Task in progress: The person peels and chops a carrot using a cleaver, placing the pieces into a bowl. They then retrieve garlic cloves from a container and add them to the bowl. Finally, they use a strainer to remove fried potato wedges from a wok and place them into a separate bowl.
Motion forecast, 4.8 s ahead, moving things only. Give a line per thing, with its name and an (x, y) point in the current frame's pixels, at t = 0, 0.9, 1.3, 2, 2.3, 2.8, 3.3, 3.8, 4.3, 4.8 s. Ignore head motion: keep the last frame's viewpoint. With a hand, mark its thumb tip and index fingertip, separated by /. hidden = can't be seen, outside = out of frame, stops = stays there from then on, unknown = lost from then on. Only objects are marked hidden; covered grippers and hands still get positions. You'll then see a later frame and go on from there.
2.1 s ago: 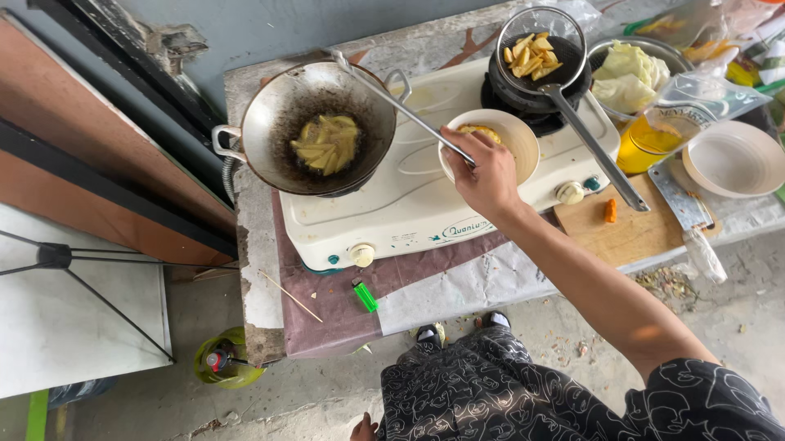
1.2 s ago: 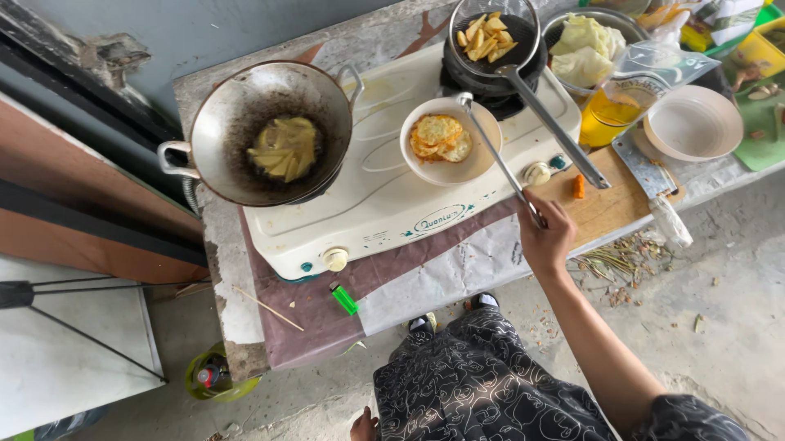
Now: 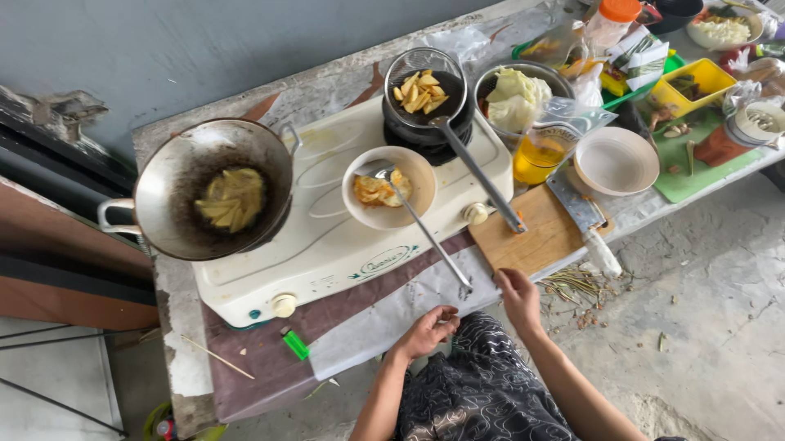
cleaver with wrapped handle: (575, 201) (663, 183) (781, 128) outside outside outside outside outside outside outside
long peeled orange root piece: (520, 224) (555, 241) (660, 275) outside outside outside (720, 122) (687, 138) (664, 146) (603, 176)
left hand: (457, 327)/(458, 315) (532, 244)/(522, 240) (621, 286)/(590, 279) outside (762, 115)/(757, 101) (755, 87)/(733, 79) (699, 139)/(687, 136) (658, 148)/(657, 142) (649, 155)/(635, 151) (602, 179)/(580, 180)
right hand: (501, 279)/(499, 274) (627, 234)/(615, 209) (694, 193)/(683, 174) outside outside outside outside/(775, 104) outside outside outside

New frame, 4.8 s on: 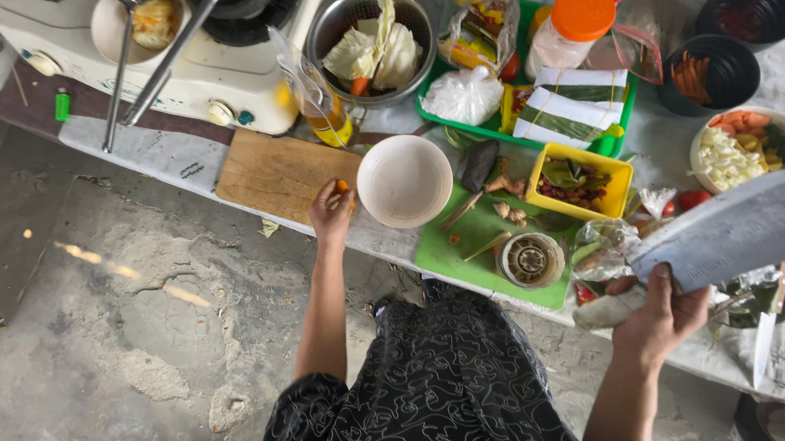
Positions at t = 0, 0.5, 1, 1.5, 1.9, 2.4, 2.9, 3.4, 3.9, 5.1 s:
cleaver with wrapped handle: (724, 235) (733, 257) (778, 269) outside (771, 288) (774, 260) (764, 238) (767, 233) (761, 237) outside
long peeled orange root piece: (342, 186) (319, 181) stops
small orange root piece: hidden hidden hidden hidden hidden hidden hidden hidden (670, 259) outside
small clear plastic bag of spices: (604, 249) (604, 249) (604, 249) (604, 249) (604, 249) (604, 249) (608, 235) (604, 233) (663, 256) (626, 284)
left hand: (351, 189)/(340, 175) (313, 175)/(307, 171) (341, 174)/(322, 164) (389, 195)/(374, 184) (406, 263)/(388, 255) (653, 284)/(670, 267) (634, 258)/(639, 243) (620, 242)/(612, 230) (661, 265)/(657, 248) outside
right hand: (661, 264)/(672, 258) (681, 276)/(696, 268) (700, 293)/(718, 288) (717, 310)/(733, 302) (726, 320)/(735, 308) (736, 306)/(739, 288) (748, 284)/(743, 272) (754, 281)/(748, 268) (744, 300)/(740, 272) outside

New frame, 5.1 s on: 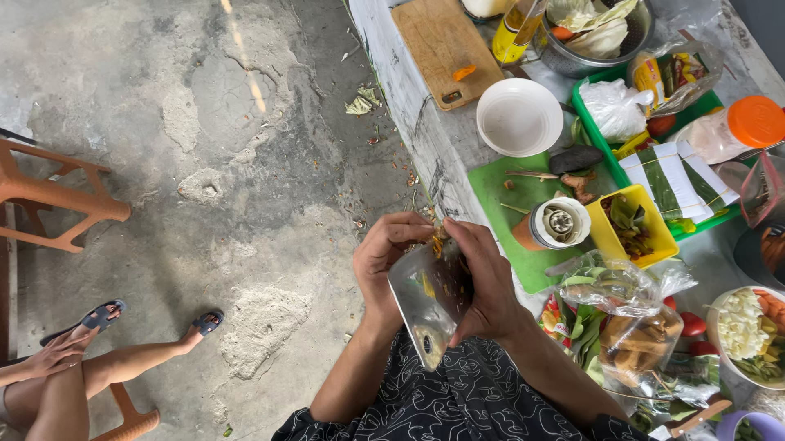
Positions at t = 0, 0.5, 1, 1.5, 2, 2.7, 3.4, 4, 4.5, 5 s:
cleaver with wrapped handle: (432, 298) (408, 280) (436, 246) (473, 208) (389, 278) (407, 255) (424, 233) (456, 192) (414, 227) (372, 275)
small orange root piece: (437, 235) (412, 212) (417, 203) (400, 210) (396, 206) (399, 205) (393, 202) (379, 183) (366, 179) (380, 201)
left hand: (439, 254)/(426, 233) (417, 238)/(400, 214) (420, 220)/(405, 209) (387, 214)/(391, 194) (388, 219)/(382, 200) (405, 222)/(385, 211) (403, 215)/(394, 210) (368, 197)/(372, 181) (362, 193)/(359, 173) (376, 215)/(374, 194)
right hand: (452, 349)/(454, 220) (426, 324)/(426, 201) (449, 284)/(428, 195) (493, 258)/(431, 204) (421, 322)/(421, 197) (439, 300)/(412, 194) (443, 270)/(408, 197) (481, 231)/(421, 202) (437, 269)/(420, 181) (403, 314)/(393, 192)

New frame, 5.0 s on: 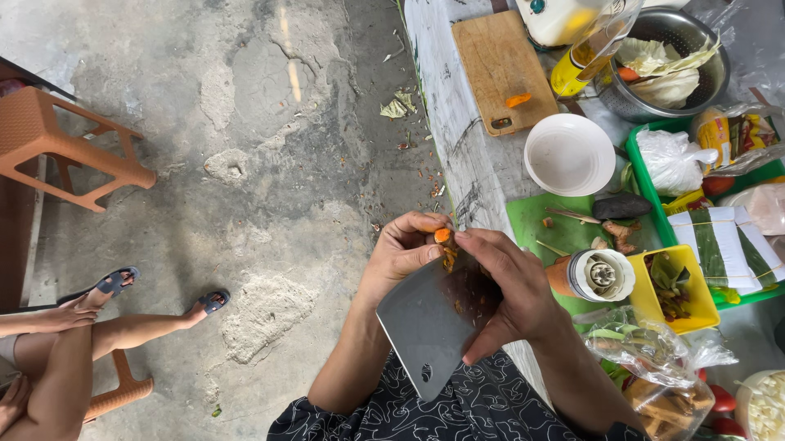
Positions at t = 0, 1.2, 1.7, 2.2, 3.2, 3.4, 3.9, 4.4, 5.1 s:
cleaver with wrapped handle: (435, 321) (439, 338) (438, 330) (437, 334) (499, 264) (440, 311) (446, 289) (441, 315) (493, 277)
small orange root piece: (442, 235) (443, 244) (438, 248) (435, 246) (438, 234) (444, 238) (452, 240) (447, 238) (455, 246)
left hand: (436, 250)/(435, 227) (438, 260)/(436, 238) (434, 259)/(428, 242) (433, 260)/(425, 237) (432, 247)/(429, 224) (441, 261)/(433, 230) (452, 260)/(438, 244) (442, 262)/(438, 233) (452, 262)/(445, 242)
right hand: (465, 368)/(467, 236) (482, 384)/(471, 236) (481, 378)/(456, 239) (486, 380)/(465, 232) (530, 330)/(470, 222) (482, 364)/(469, 229) (480, 345)/(464, 225) (479, 366)/(473, 235) (530, 325)/(469, 234)

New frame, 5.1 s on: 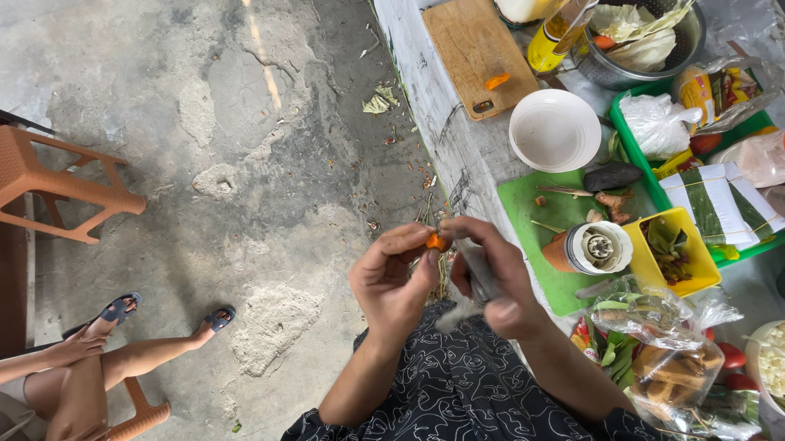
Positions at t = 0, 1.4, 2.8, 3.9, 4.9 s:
cleaver with wrapped handle: (476, 269) (481, 256) (438, 294) (432, 309) (465, 263)
small orange root piece: (435, 241) (441, 233) (439, 237) (442, 236) (447, 225)
left hand: (435, 258)/(425, 238) (439, 249)/(434, 233) (446, 260)/(424, 233) (435, 259)/(432, 236) (449, 250)/(442, 239)
right hand: (514, 317)/(451, 227) (532, 307)/(455, 236) (479, 348)/(459, 224) (470, 364)/(461, 227) (495, 314)/(465, 230)

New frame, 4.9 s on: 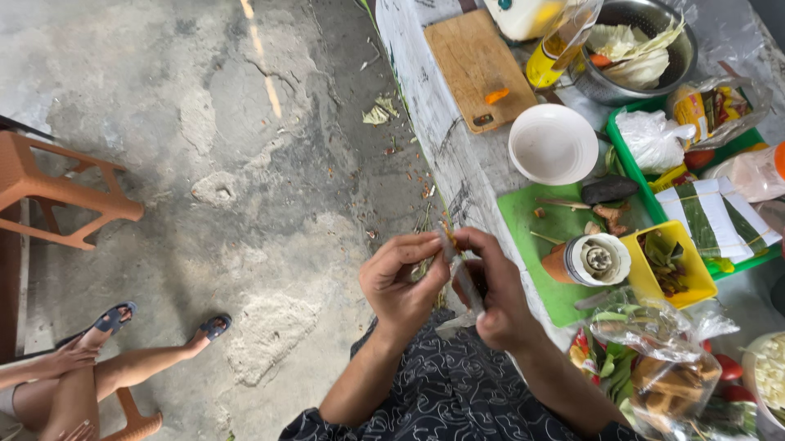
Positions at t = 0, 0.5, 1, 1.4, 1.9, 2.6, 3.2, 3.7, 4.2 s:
cleaver with wrapped handle: (461, 269) (454, 298) (450, 310) (505, 254) (436, 313) (445, 312) (503, 259) (431, 315) (492, 257)
small orange root piece: (444, 233) (443, 238) (449, 252) (444, 241) stops
left hand: (446, 257)/(438, 246) (442, 258)/(435, 235) (451, 274)/(438, 258) (439, 257)/(434, 241) (439, 270)/(431, 245) (450, 275)/(438, 247) (430, 254)/(426, 239) (433, 270)/(431, 245) (436, 254)/(434, 236)
right hand: (491, 319)/(461, 238) (501, 348)/(462, 228) (492, 361)/(461, 242) (544, 319)/(466, 243) (470, 367)/(462, 234) (485, 367)/(469, 234) (537, 327)/(466, 236) (460, 371)/(463, 242) (519, 318)/(468, 230)

